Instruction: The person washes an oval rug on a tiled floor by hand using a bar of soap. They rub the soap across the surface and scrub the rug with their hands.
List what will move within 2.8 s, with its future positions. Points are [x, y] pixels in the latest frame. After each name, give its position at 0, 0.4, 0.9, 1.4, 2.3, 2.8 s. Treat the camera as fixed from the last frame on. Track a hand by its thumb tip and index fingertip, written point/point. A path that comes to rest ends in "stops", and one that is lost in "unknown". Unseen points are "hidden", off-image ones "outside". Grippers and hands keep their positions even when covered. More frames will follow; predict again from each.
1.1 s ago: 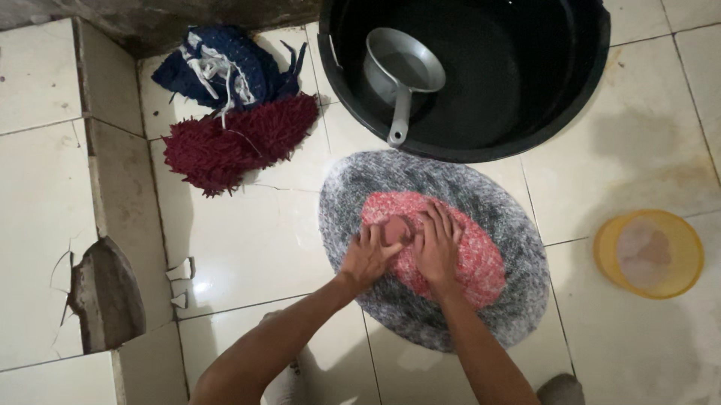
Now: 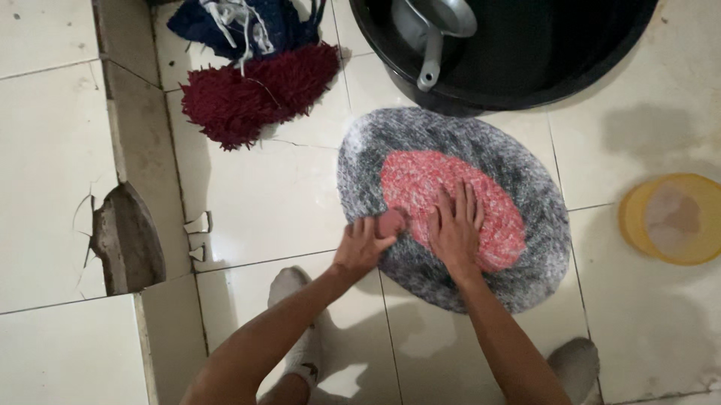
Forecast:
pink bar of soap: [390, 223] [390, 229] [356, 197] [376, 223] [354, 182] [381, 209]
left hand: [381, 241]/[393, 233] [380, 253]/[391, 240] [349, 222]/[362, 205] [364, 242]/[378, 234] [349, 207]/[363, 186] [370, 231]/[382, 221]

